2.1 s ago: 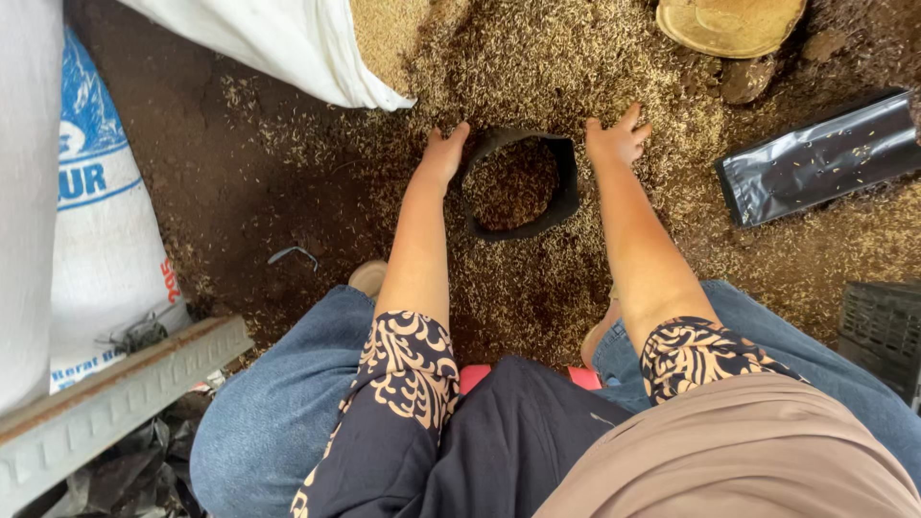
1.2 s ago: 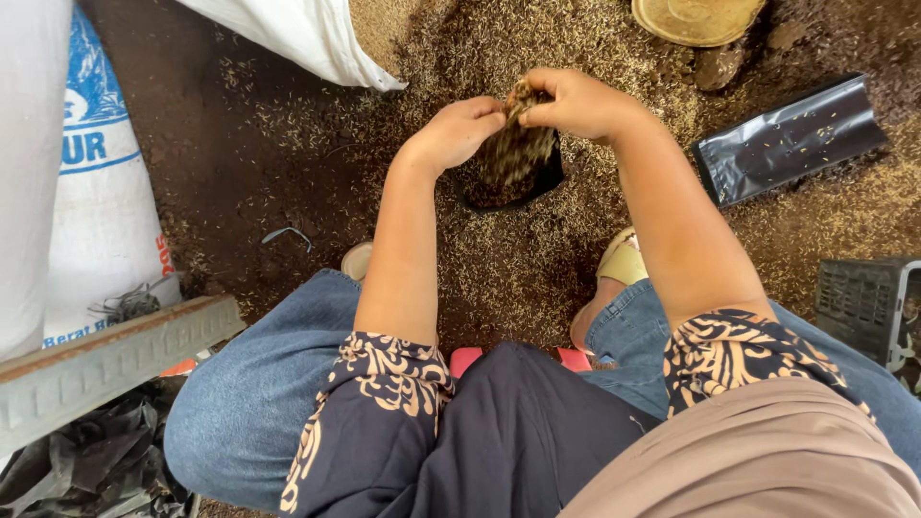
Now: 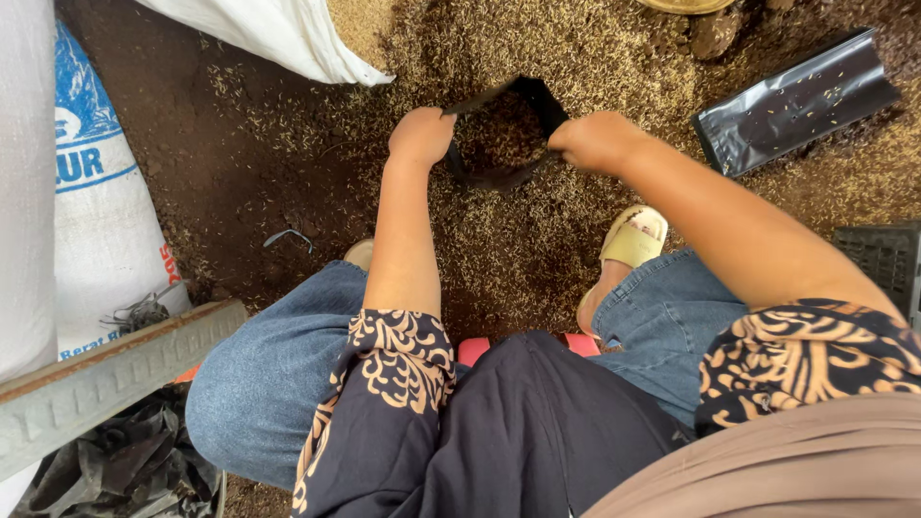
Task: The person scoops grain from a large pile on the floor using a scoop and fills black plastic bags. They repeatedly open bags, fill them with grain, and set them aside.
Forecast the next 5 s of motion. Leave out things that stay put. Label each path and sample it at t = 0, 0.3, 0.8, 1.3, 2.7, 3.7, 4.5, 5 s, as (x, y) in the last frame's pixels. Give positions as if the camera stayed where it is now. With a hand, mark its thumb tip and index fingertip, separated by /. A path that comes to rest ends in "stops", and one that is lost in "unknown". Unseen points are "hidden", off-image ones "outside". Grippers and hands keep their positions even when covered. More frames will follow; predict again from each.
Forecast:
open black plastic bag with grain: (504, 134) (580, 90) outside outside (894, 162) stops
stack of flat black plastic bags: (796, 104) (796, 104) (796, 104) (796, 104) (460, 167) (462, 184) (485, 208) (512, 190)
left hand: (448, 117)/(443, 137) (532, 29)/(520, 33) (572, 39)/(574, 62) (547, 71)/(549, 88) (474, 161)/(456, 157) (475, 190)/(469, 192) (473, 182)/(456, 171) (515, 191)/(507, 192)
right hand: (569, 155)/(555, 157) (652, 121)/(639, 117) outside (846, 140)/(876, 138) (480, 139)/(489, 118) (469, 178)/(492, 180) (471, 148)/(489, 149) (534, 113)/(547, 128)

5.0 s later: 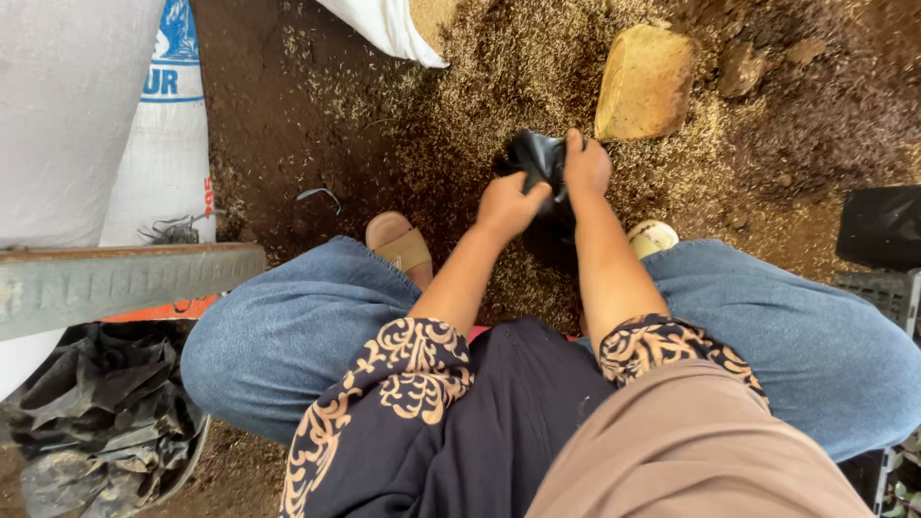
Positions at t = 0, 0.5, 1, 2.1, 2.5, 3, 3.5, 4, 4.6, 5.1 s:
stack of flat black plastic bags: (541, 187) (515, 116) (526, 121) (502, 145) (504, 130) (508, 132) (507, 131) (518, 127) (478, 165) (356, 138)
flat black plastic bag: hidden (603, 194) hidden (754, 249) stops
black plastic bag: hidden hidden hidden hidden hidden hidden hidden hidden (705, 66) (627, 71)
left hand: (544, 188)/(535, 191) (508, 123)/(511, 113) (484, 86)/(496, 65) (487, 208)/(482, 212) (492, 185)/(480, 179) (490, 182)/(484, 174) (495, 180)/(492, 175) (522, 157)/(521, 155) (461, 179)/(461, 176) (365, 166)/(331, 162)
right hand: (570, 127)/(579, 146) (660, 133)/(648, 150) (561, 116)/(538, 106) (583, 172)/(578, 166) (511, 191)/(510, 179) (511, 183)/(512, 174) (511, 184)/(518, 179) (543, 131)/(544, 132) (807, 31)/(818, 33) (653, 19)/(645, 19)

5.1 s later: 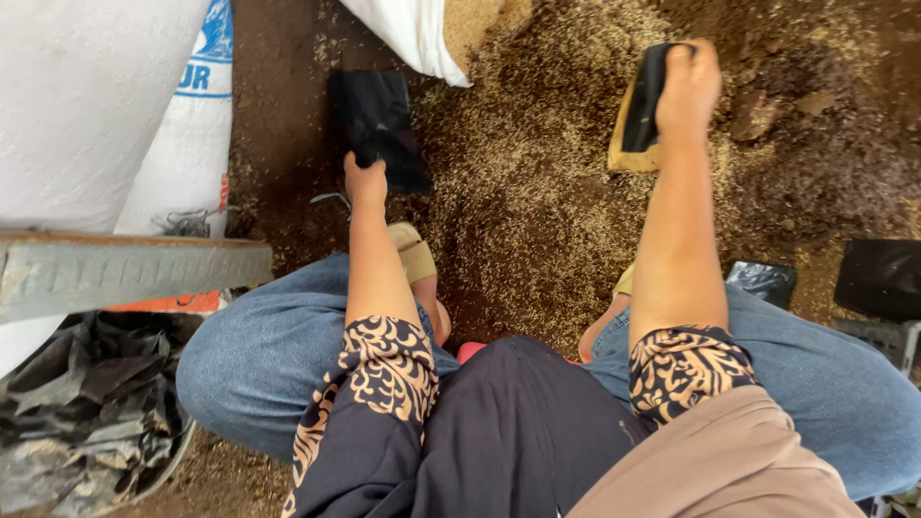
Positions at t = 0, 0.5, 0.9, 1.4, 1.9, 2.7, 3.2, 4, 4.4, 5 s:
black plastic bag: (652, 96) (566, 120) (534, 119) (543, 105) (539, 98) (557, 107) (572, 118) (549, 118) (534, 117) (529, 132)
left hand: (384, 159)/(350, 152) (467, 108)/(513, 122) (538, 105)/(536, 117) (547, 93)/(555, 93) (513, 86)/(516, 84) (489, 126)/(491, 118) (544, 138)/(536, 124) (516, 133)/(510, 115) (488, 122)/(488, 109) (480, 106)/(483, 95)
right hand: (683, 50)/(674, 49) (662, 63)/(652, 67) (581, 91)/(586, 96) (572, 83)/(569, 85) (570, 99)/(571, 93) (626, 119)/(628, 106) (613, 125)/(617, 107) (587, 106)/(602, 98) (550, 125)/(574, 111) (581, 138)/(582, 126)

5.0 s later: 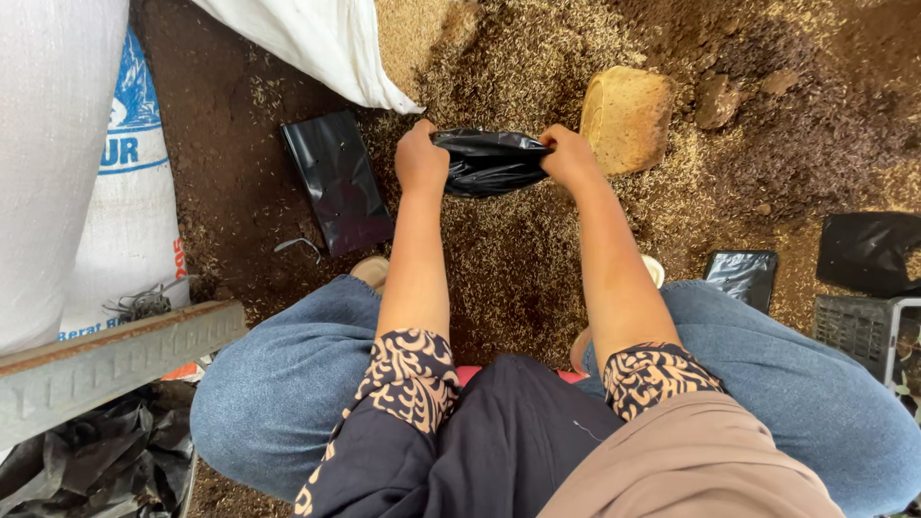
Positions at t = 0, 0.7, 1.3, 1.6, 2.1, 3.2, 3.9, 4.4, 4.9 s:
black plastic bag: (489, 161) (492, 158) (495, 180) (513, 183) (517, 128) (543, 135) (570, 134) (518, 124) (488, 151)
left hand: (434, 144)/(435, 131) (443, 159)/(438, 147) (450, 166)/(452, 160) (474, 169)/(477, 154) (487, 143)/(475, 112) (501, 137)/(494, 133) (512, 174)/(536, 142) (441, 98)/(455, 107) (445, 123)/(444, 119)
right hand: (544, 159)/(542, 146) (526, 170)/(549, 155) (517, 178)/(556, 113) (549, 158)/(533, 137) (533, 122)/(518, 138) (556, 121)/(552, 108) (600, 102)/(571, 97) (500, 180)/(493, 148) (479, 207)/(484, 149)

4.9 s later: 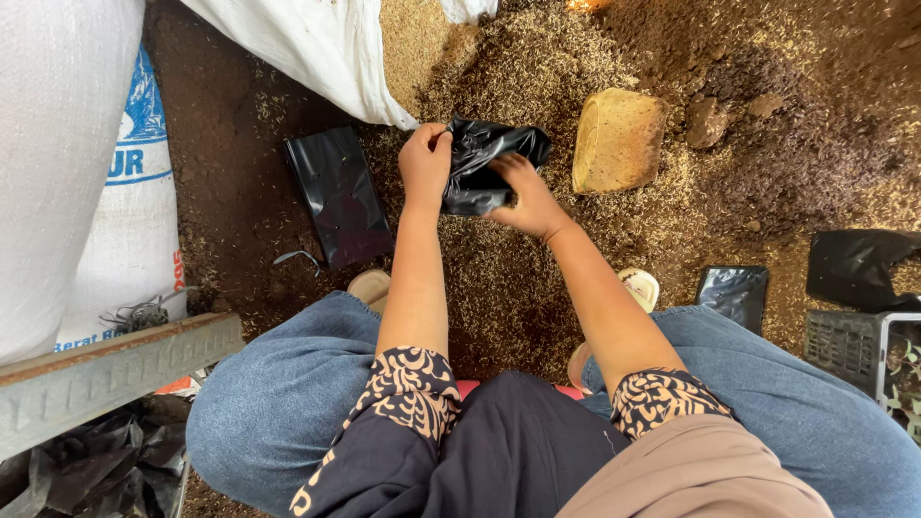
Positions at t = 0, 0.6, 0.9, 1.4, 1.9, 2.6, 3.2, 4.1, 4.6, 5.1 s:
yellow plastic scoop: (619, 141) (619, 141) (619, 141) (619, 141) (619, 141) (619, 141) (619, 141) (619, 141) (619, 141) (679, 137)
black plastic bag: (489, 163) (518, 137) (524, 125) (536, 160) (540, 166) (537, 169) (516, 175) (516, 193) (511, 197) (517, 183)
left hand: (447, 135)/(446, 131) (478, 140)/(475, 146) (470, 141)/(465, 149) (487, 144)/(483, 137) (495, 163)/(494, 147) (530, 177)/(493, 150) (483, 158)/(472, 157) (495, 152)/(483, 146) (488, 139)/(482, 137) (486, 129)/(484, 128)
right hand: (481, 217)/(486, 161) (569, 119)/(557, 127) (569, 122)/(568, 124) (604, 126)/(562, 125) (569, 127)/(542, 129) (501, 185)/(503, 183) (511, 170)/(513, 146) (560, 130)/(565, 123) (626, 161)/(570, 155) (726, 154)/(726, 167)

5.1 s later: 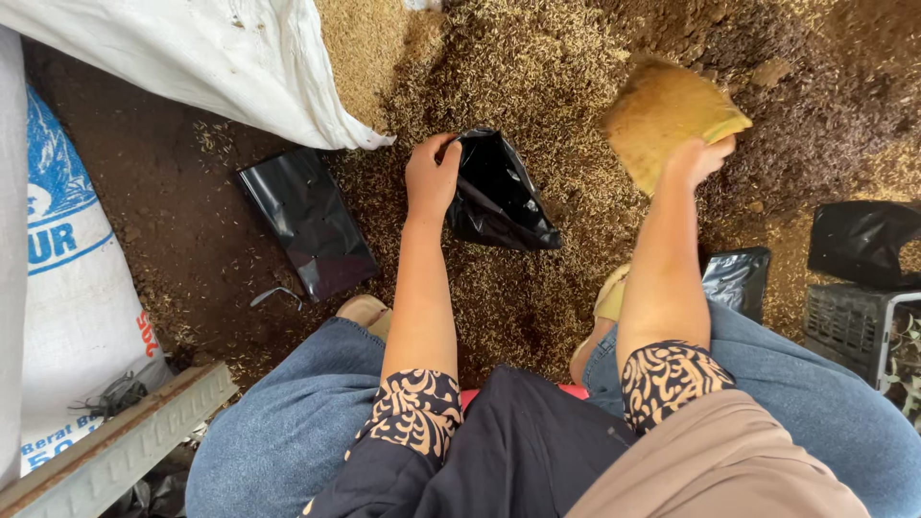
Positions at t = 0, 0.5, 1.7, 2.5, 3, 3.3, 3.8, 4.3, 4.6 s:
yellow plastic scoop: (671, 122) (618, 85) (545, 174) (676, 151) (576, 130) (538, 129) (559, 162) (486, 225) (605, 136)
black plastic bag: (497, 194) (488, 200) (497, 219) (470, 215) (472, 206) (473, 213) stops
left hand: (455, 141)/(454, 137) (459, 147)/(452, 145) (459, 153)/(460, 155) (451, 175)/(424, 158) (448, 180)/(431, 161) (453, 182)/(429, 169) (446, 204)/(433, 179) (435, 196)/(427, 186) (446, 199)/(420, 189)
right hand: (725, 130)/(726, 140) (624, 97)/(671, 80) (570, 157)/(609, 110) (687, 135)/(744, 142) (583, 117)/(596, 137) (554, 115)/(554, 130) (591, 136)/(602, 142) (487, 218)/(525, 154) (621, 116)/(674, 111)

